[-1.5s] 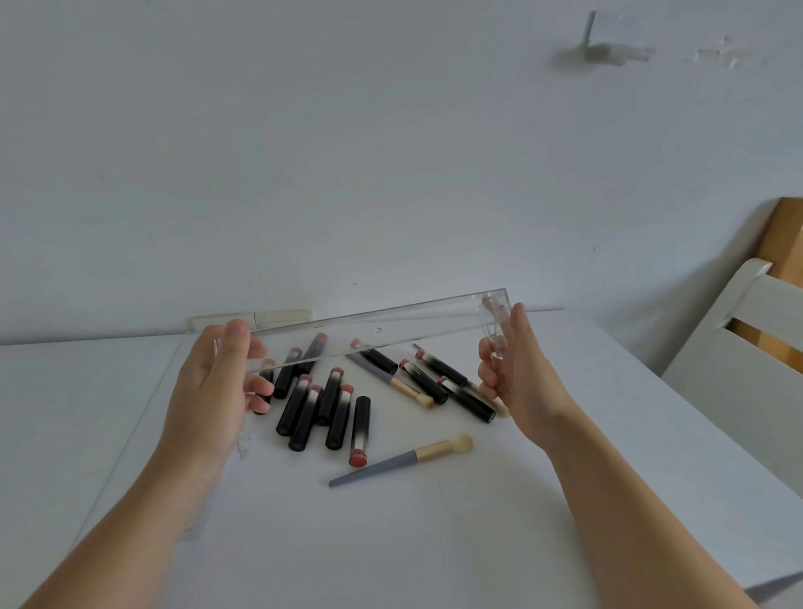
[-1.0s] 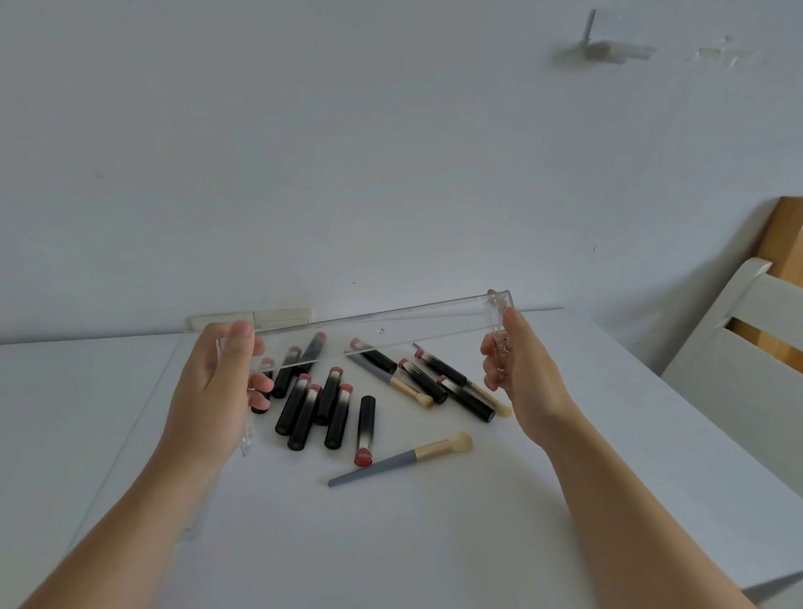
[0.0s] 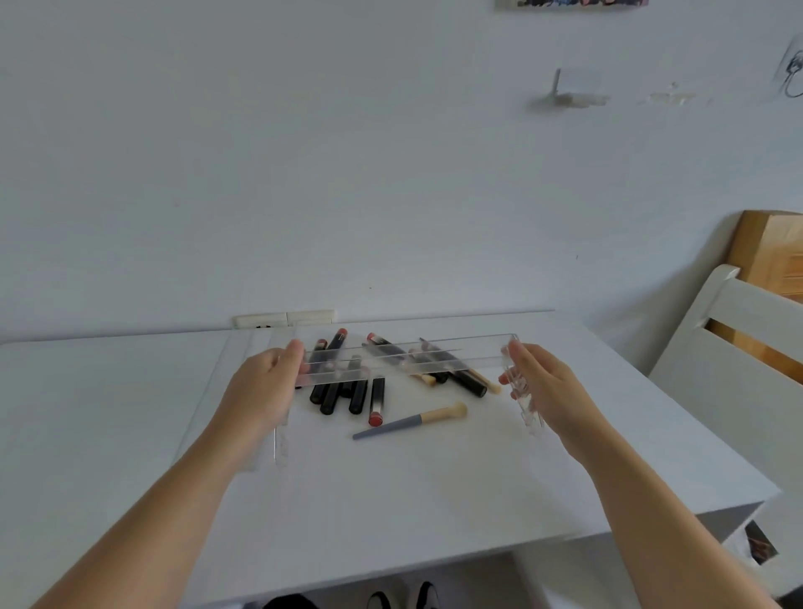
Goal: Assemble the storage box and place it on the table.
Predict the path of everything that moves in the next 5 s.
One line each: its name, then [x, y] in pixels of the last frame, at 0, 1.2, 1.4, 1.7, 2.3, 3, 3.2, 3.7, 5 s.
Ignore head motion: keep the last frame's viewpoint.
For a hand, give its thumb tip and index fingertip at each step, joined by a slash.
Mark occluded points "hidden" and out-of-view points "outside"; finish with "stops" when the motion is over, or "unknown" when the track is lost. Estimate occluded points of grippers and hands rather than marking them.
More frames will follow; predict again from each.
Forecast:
clear acrylic organizer frame: [408, 370] [390, 403] [390, 403] [390, 403] [390, 403] [390, 403] [390, 403] [390, 403] [404, 409]
clear acrylic shelf tray: [257, 396] [257, 396] [256, 403] [256, 404] [256, 399] [252, 378] [255, 356] [398, 376] [401, 398]
large gray-handled makeup brush: [412, 421] [412, 421] [412, 421] [412, 421] [406, 423] [380, 409] [377, 402] hidden [385, 389]
left hand: [295, 342]/[310, 368] [271, 381]/[254, 374] [281, 381]/[260, 373] [268, 381]/[258, 370] [272, 378]/[255, 365] [266, 358]/[256, 343] [270, 341]/[262, 324] [359, 399]/[377, 363] [339, 417]/[304, 357]
right hand: [517, 337]/[499, 357] [400, 360]/[404, 373] [394, 362]/[409, 388] [392, 364]/[409, 401] [390, 367]/[411, 408] [397, 369]/[399, 389] [398, 369]/[398, 385] [495, 309]/[487, 326] [508, 407]/[502, 375]

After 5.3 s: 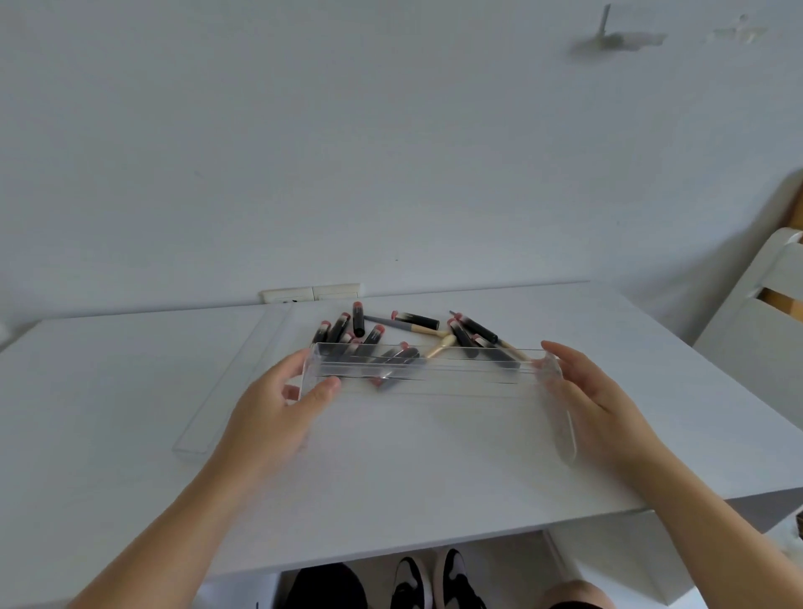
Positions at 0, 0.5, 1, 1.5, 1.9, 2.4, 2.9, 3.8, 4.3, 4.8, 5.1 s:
clear acrylic organizer frame: [433, 383] [430, 388] [427, 392] [428, 393] [428, 395] [427, 397] [430, 398] [431, 402] [432, 402] [428, 402] [423, 392]
clear acrylic shelf tray: [430, 375] [429, 383] [430, 391] [432, 395] [430, 397] [431, 401] [432, 403] [433, 408] [433, 410] [427, 407] [417, 393]
left hand: [336, 378]/[315, 345] [313, 377]/[313, 352] [313, 388]/[312, 361] [323, 392]/[314, 365] [317, 381]/[315, 367] [318, 389]/[314, 369] [316, 396]/[314, 377] [319, 407]/[309, 384] [324, 361]/[322, 378] [316, 363]/[327, 377] [287, 328]/[276, 345]
right hand: [546, 374]/[539, 344] [547, 368]/[538, 346] [547, 375]/[537, 347] [542, 375]/[537, 347] [548, 386]/[536, 353] [556, 393]/[537, 346] [551, 379]/[543, 335] [538, 405]/[526, 359] [533, 355]/[522, 371] [548, 358]/[524, 357] [537, 345]/[521, 357]

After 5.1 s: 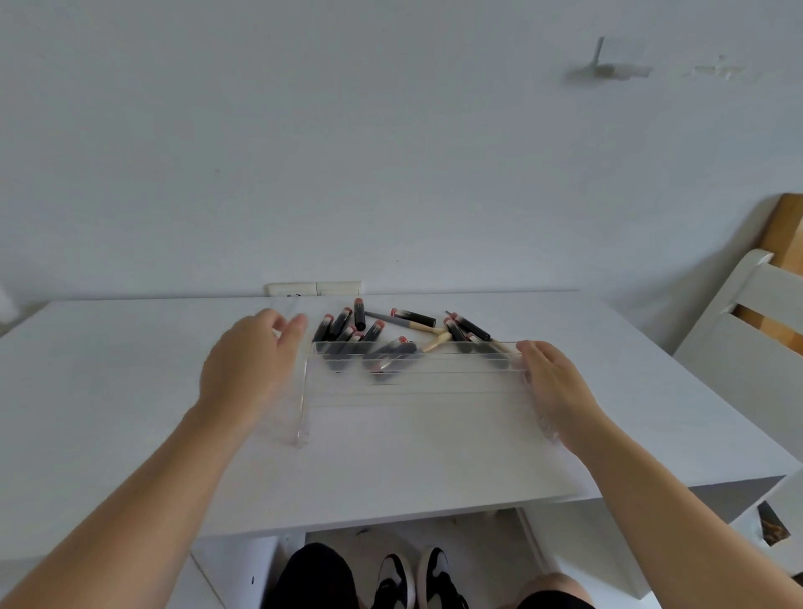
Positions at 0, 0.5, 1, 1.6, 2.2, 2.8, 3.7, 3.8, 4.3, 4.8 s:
clear acrylic shelf tray: [251, 364] [246, 350] [424, 370] [417, 394] [418, 394] [411, 395] [410, 411] [412, 412] [408, 416] [408, 420]
left hand: [297, 316]/[284, 332] [252, 351]/[237, 342] [389, 391]/[405, 349] [402, 416]/[417, 372] [402, 418]/[411, 380] [298, 368]/[294, 350] [294, 403]/[298, 377] [298, 407]/[300, 377] [284, 410]/[292, 376] [291, 419]/[294, 385]
right hand: [527, 342]/[512, 353] [518, 336]/[506, 354] [539, 337]/[511, 347] [523, 347]/[513, 345] [513, 359]/[507, 351] [507, 371]/[505, 356] [523, 410]/[494, 364] [527, 410]/[496, 365] [523, 408]/[492, 359] [526, 414]/[496, 358]

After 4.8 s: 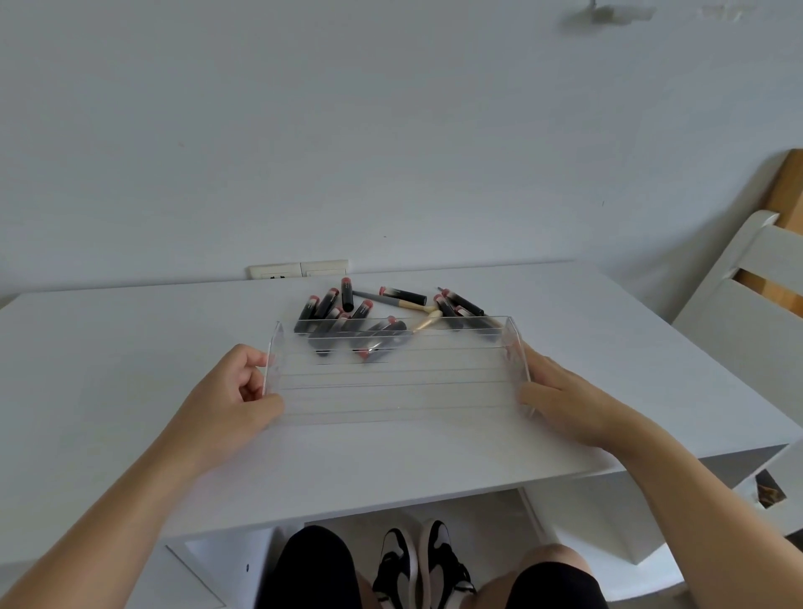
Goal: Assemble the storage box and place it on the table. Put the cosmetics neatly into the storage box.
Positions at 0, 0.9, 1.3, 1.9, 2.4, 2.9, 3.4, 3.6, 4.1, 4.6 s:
bunch of black lipsticks with pink caps: [319, 314] [314, 325] [308, 328] [305, 317] [306, 315] [297, 268] [362, 325] [363, 324] [345, 330] [338, 329]
bunch of black lipsticks with pink caps: [463, 311] [462, 307] [454, 306] [445, 307] [445, 307] [452, 273] [440, 310] [435, 315] [425, 328] [429, 336]
left hand: [274, 408]/[276, 372] [355, 314]/[309, 290] [347, 316]/[313, 308] [326, 315]/[318, 302] [307, 310]/[321, 303] [299, 268]/[318, 246] [358, 325]/[381, 301] [361, 328]/[376, 302] [370, 339]/[368, 309] [362, 337]/[361, 295]
right hand: [521, 393]/[488, 336] [436, 319]/[443, 293] [447, 323]/[443, 297] [437, 313]/[448, 303] [436, 309]/[462, 304] [451, 281]/[479, 283] [440, 317]/[465, 312] [434, 323]/[463, 317] [414, 345]/[438, 328] [422, 314]/[435, 310]

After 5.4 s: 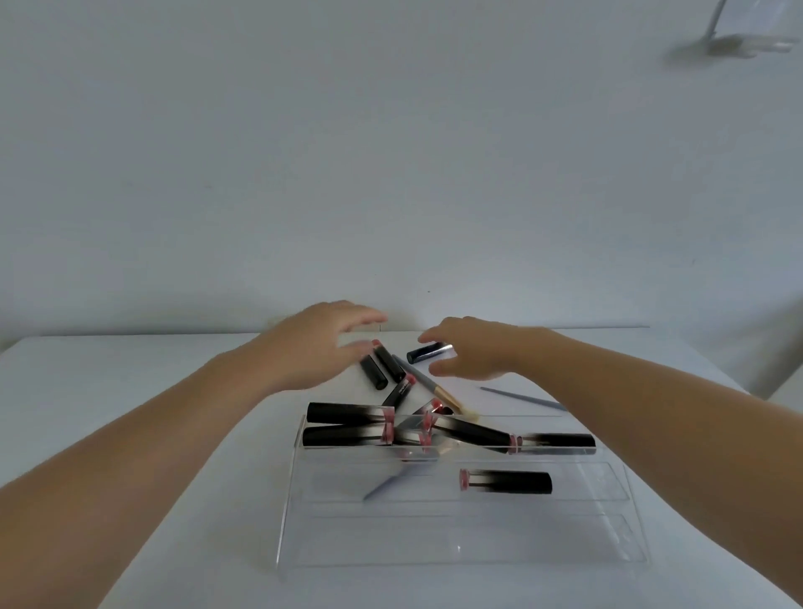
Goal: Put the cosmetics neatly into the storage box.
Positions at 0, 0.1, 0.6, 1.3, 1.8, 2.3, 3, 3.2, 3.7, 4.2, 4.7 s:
large gray-handled makeup brush: [414, 468] [414, 468] [414, 468] [414, 468] [414, 468] [414, 468] [414, 468] [414, 468] [414, 468] [414, 468] [446, 456]
gray-handled makeup brush: [433, 387] [433, 387] [433, 387] [433, 387] [433, 387] [433, 387] [433, 387] [433, 387] [422, 378] [376, 373] [363, 374]
thin gray-handled makeup brush: [533, 399] [533, 399] [533, 399] [533, 399] [533, 399] [533, 399] [533, 399] [533, 399] [556, 399] [542, 394] [462, 393]
pair of black lipsticks with pink caps: [380, 367] [380, 366] [371, 367] [342, 347] [393, 452] [400, 487] [379, 490] stops
black lipstick with pink cap: [429, 352] [431, 357] [415, 352] [423, 346] [514, 421] [496, 496] [483, 491] stops
pair of black lipsticks with pink caps: [424, 417] [424, 417] [424, 417] [424, 417] hidden hidden hidden hidden [398, 390] [364, 376] [355, 374]
left hand: [376, 339]/[387, 323] [381, 371]/[401, 333] [379, 380]/[375, 364] [359, 353]/[331, 361] [414, 466]/[378, 444] [423, 499]/[384, 455] [424, 369]/[414, 342] [449, 412]/[434, 346] [413, 422]/[419, 381] [390, 382]/[366, 377] [378, 372]/[361, 364]
right hand: [428, 364]/[418, 336] [429, 368]/[421, 350] [418, 363]/[413, 354] [434, 360]/[440, 351] [516, 431]/[499, 417] [520, 495]/[508, 453] [529, 512]/[503, 399] [545, 373]/[531, 348] [532, 409]/[539, 401] [517, 397]/[524, 399] [462, 421]/[447, 426]

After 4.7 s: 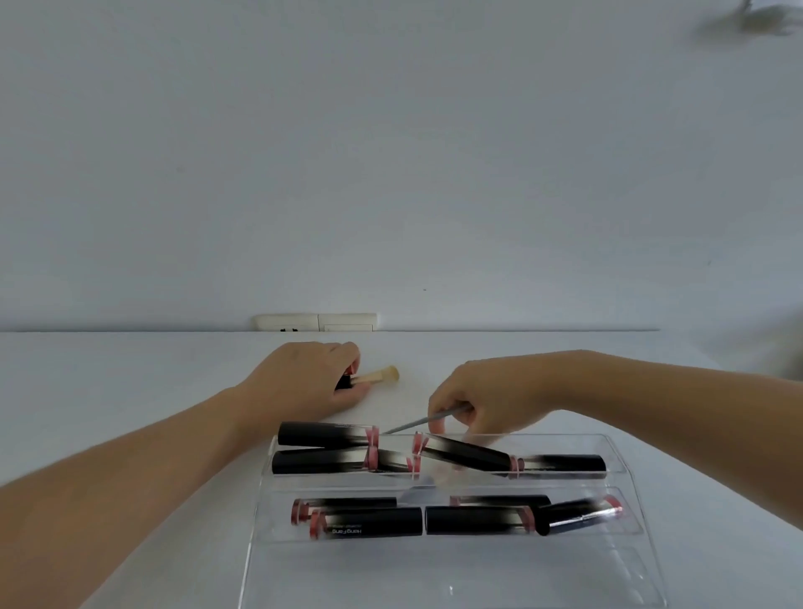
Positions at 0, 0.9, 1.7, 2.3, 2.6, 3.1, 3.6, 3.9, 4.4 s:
large gray-handled makeup brush: [439, 477] [494, 483] [500, 533] [526, 607] [372, 606] stops
gray-handled makeup brush: [351, 380] [243, 358] [403, 581] [409, 607] outside stops
thin gray-handled makeup brush: [458, 411] [641, 508] outside outside outside stops
pair of black lipsticks with pink caps: [344, 378] [215, 342] [390, 592] [378, 572] [363, 580] stops
black lipstick with pink cap: [327, 436] [327, 436] [327, 436] [327, 436] [327, 436] [332, 430] [300, 410] [287, 422] [289, 428]
black lipstick with pink cap: [324, 461] [324, 461] [324, 461] [324, 461] [324, 461] [324, 461] [353, 458] [349, 446] [305, 441]
left hand: [368, 377]/[350, 367] [262, 334]/[237, 343] [433, 604]/[400, 560] [432, 604]/[406, 492] [334, 437]/[350, 402] [351, 442]/[347, 433] [312, 402]/[321, 412] [296, 426]/[312, 407] [305, 442]/[307, 415]
right hand: [458, 434]/[441, 440] [549, 455]/[548, 470] [526, 496]/[506, 444] [513, 492]/[488, 444] [557, 445]/[538, 419] [378, 449]/[389, 433] [384, 448]/[398, 439] [378, 419]/[383, 404] [313, 412]/[295, 406]

